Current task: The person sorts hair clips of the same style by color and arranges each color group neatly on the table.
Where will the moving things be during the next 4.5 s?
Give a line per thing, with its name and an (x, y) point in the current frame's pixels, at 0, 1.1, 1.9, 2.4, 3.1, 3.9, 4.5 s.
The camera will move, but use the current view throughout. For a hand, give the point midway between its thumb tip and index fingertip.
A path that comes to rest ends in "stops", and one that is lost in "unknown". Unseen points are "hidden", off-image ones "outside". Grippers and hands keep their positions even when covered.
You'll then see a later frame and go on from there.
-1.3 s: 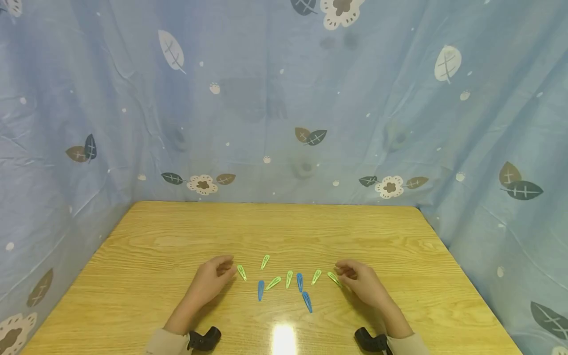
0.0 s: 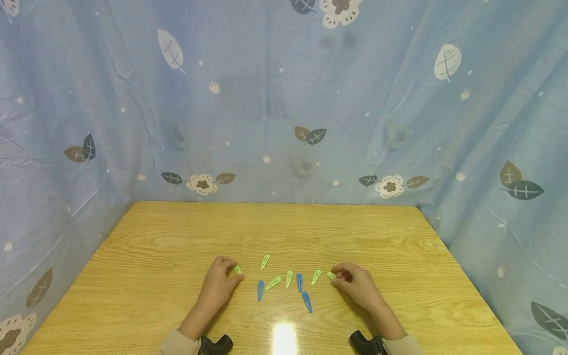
green hair clip: (238, 269) (237, 270) (237, 267) (235, 264) (236, 260) (248, 238) (257, 228)
left hand: (241, 273) (239, 274) (235, 271) (234, 265) (236, 260) (248, 237) (258, 227)

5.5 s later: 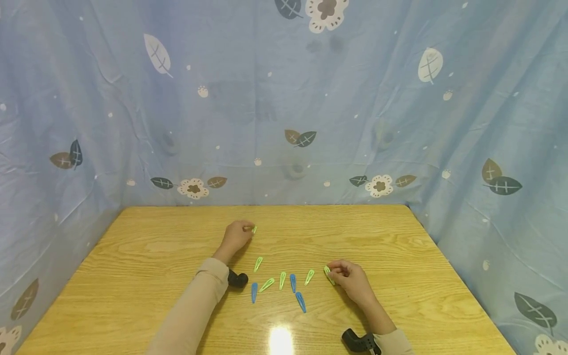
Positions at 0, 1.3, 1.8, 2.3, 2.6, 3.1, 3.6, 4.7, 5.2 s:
green hair clip: (328, 274) (329, 271) (327, 267) (312, 257) (303, 253) (280, 238) (265, 232) (257, 232) (257, 232)
right hand: (329, 273) (332, 270) (328, 266) (314, 256) (305, 251) (283, 236) (267, 230) (260, 230) (259, 230)

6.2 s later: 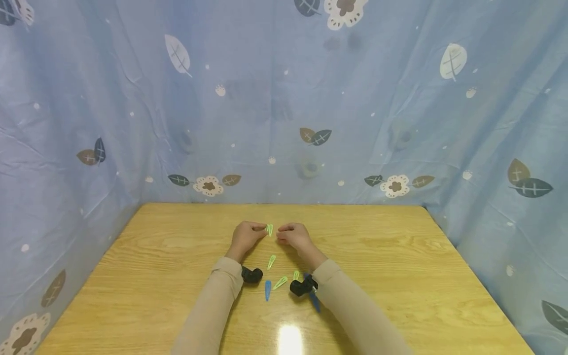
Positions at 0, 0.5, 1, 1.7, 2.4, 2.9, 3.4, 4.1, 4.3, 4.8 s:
green hair clip: (323, 276) (323, 276) (323, 276) (323, 276) (324, 274) (326, 273) (324, 271) (321, 265) (320, 263) (308, 253)
right hand: (278, 234) (286, 244) (314, 261) (330, 277) (327, 280) (328, 280) (327, 274) (324, 266) (322, 265) (310, 254)

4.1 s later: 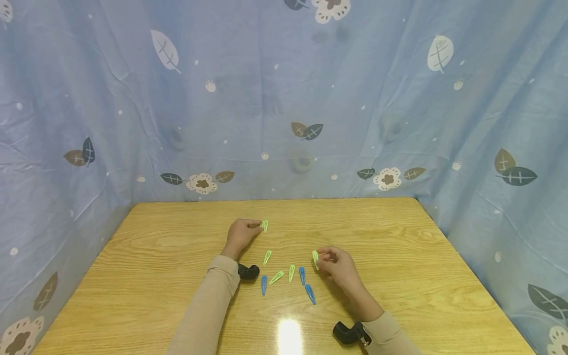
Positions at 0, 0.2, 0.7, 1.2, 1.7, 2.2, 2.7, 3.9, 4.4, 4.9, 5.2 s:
green hair clip: (316, 258) (315, 257) (303, 247) (290, 234) (283, 227) (275, 225) stops
right hand: (318, 260) (317, 259) (305, 248) (292, 234) (284, 226) (277, 224) (274, 225) (274, 226) (282, 228) (287, 242) (292, 254)

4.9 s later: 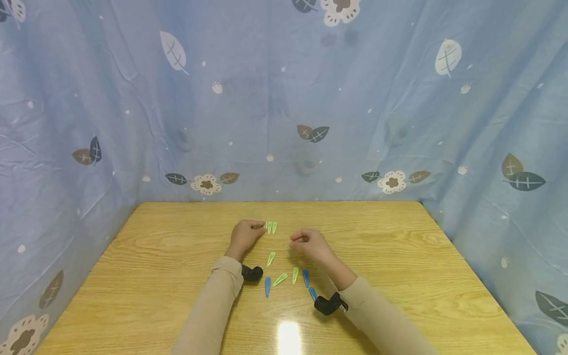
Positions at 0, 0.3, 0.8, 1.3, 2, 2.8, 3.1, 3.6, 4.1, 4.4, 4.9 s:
green hair clip: (295, 274) (295, 274) (295, 274) (295, 274) (295, 272) (292, 269) (289, 267) (293, 260) (293, 248) (291, 239) (285, 227)
right hand: (292, 244) (297, 256) (300, 270) (298, 274) (296, 276) (296, 271) (292, 268) (293, 260) (295, 248) (293, 238) (287, 224)

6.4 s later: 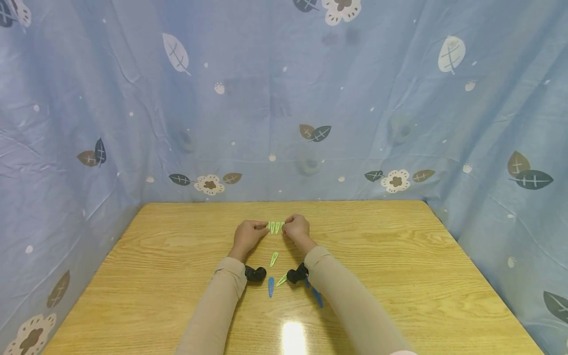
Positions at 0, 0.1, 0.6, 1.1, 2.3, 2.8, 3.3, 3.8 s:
right hand: (285, 227) (285, 227) (285, 226) (289, 234) (288, 283) (286, 281) (284, 279) (288, 275)

